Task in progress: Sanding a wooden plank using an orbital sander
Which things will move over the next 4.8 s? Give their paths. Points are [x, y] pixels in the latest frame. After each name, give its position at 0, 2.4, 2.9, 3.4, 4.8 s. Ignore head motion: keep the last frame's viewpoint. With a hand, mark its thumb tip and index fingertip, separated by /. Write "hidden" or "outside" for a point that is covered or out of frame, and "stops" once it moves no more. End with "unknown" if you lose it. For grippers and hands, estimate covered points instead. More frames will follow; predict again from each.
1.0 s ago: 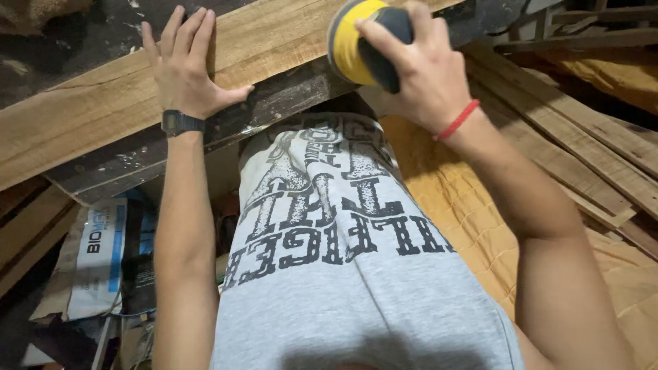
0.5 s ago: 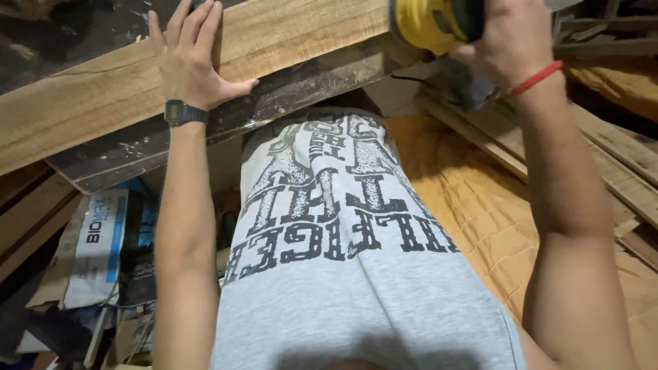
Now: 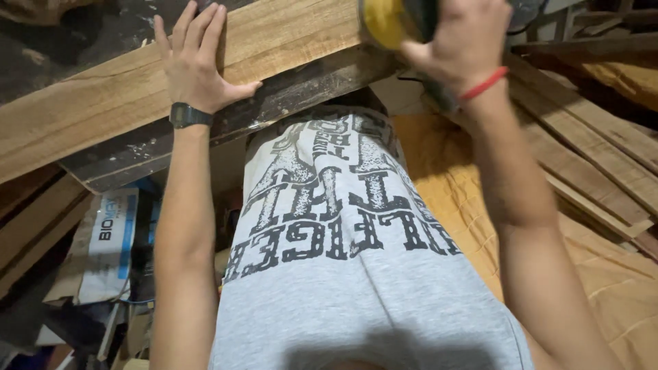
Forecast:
yellow and black orbital sander: [403, 21] hidden hidden [356, 30] [450, 38]
long light wooden plank: [239, 49] [252, 43] [246, 49] stops

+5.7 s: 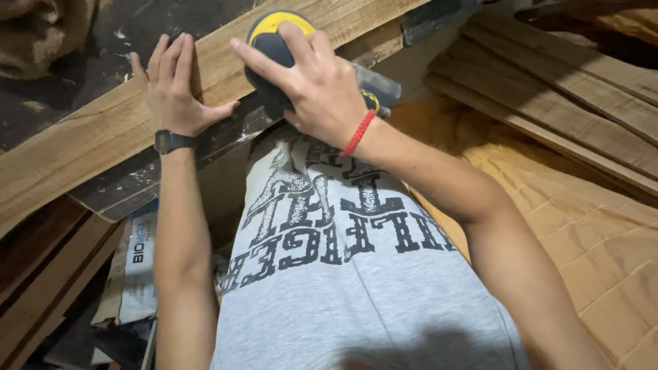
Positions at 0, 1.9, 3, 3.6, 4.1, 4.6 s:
yellow and black orbital sander: [280, 56] [318, 35] [293, 41] [235, 98] [369, 41] [273, 96]
long light wooden plank: [214, 70] [210, 77] [176, 91] [182, 88] [180, 90] [186, 84]
left hand: [242, 98]/[190, 38] [237, 104]/[189, 46] [182, 134]/[142, 70] [183, 129]/[149, 67] stops
right hand: [282, 84]/[237, 44] [326, 50]/outside [291, 58]/[299, 13] [244, 122]/[193, 113] [382, 41]/outside [285, 130]/[226, 114]

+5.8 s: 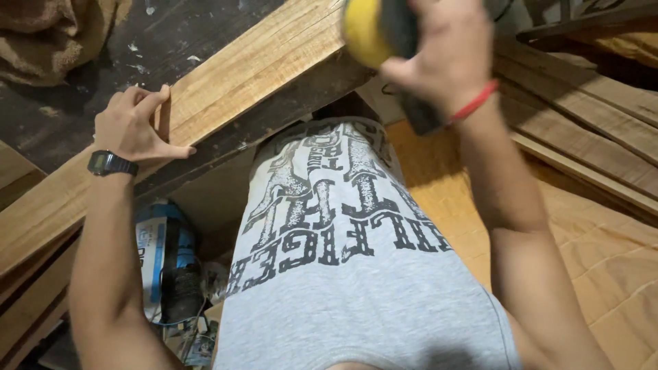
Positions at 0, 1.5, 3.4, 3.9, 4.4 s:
yellow and black orbital sander: [387, 31] [378, 27] [253, 16] [277, 16] [301, 16]
long light wooden plank: [187, 111] [173, 111] [164, 95] [162, 99] [161, 93]
left hand: [190, 154]/[166, 94] [172, 152]/[160, 90] [158, 114]/[155, 96] [162, 108]/[153, 90] [159, 100]/[152, 95]
right hand: [386, 58]/[398, 7] [376, 82]/outside [281, 79]/outside unknown

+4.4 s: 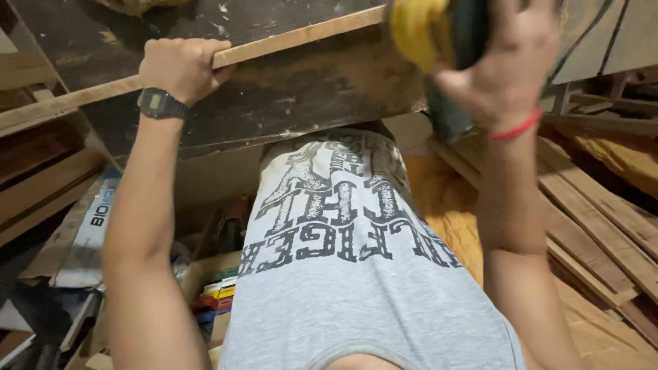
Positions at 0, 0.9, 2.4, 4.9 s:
yellow and black orbital sander: [442, 33] [405, 38] [337, 78] [333, 38]
long light wooden plank: [232, 56] [237, 57] [189, 75] [232, 49]
left hand: [228, 61]/[223, 54] [228, 65]/[221, 62] [240, 74]/[224, 52] [225, 67]/[220, 54]
right hand: [427, 51]/outside [401, 35]/outside [349, 117]/[336, 45] [311, 52]/[346, 12]

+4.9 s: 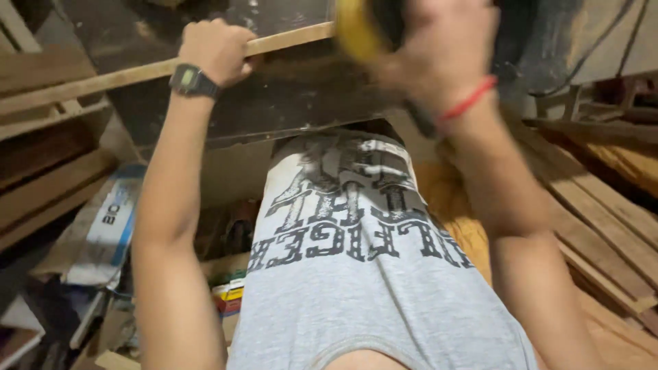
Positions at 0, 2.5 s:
yellow and black orbital sander: [374, 25] [574, 59]
long light wooden plank: [259, 45] [265, 84]
left hand: [251, 63]/[247, 50] [261, 85]/[256, 81]
right hand: [351, 38]/outside [548, 67]/[599, 32]

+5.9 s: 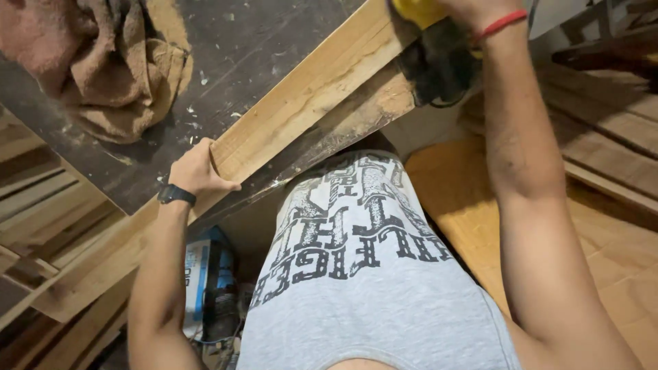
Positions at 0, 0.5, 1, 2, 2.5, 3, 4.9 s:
yellow and black orbital sander: hidden [326, 41] [398, 8] [269, 105] [344, 81] [238, 161] [271, 136]
long light wooden plank: [236, 152] [237, 151] [235, 160] [229, 156] [230, 154] [228, 159] [226, 183]
left hand: [238, 189]/[215, 149] [238, 187]/[216, 151] [238, 191]/[214, 151] [239, 185]/[210, 144] [242, 183]/[210, 143] [239, 183]/[208, 147] [204, 175]/[212, 186]

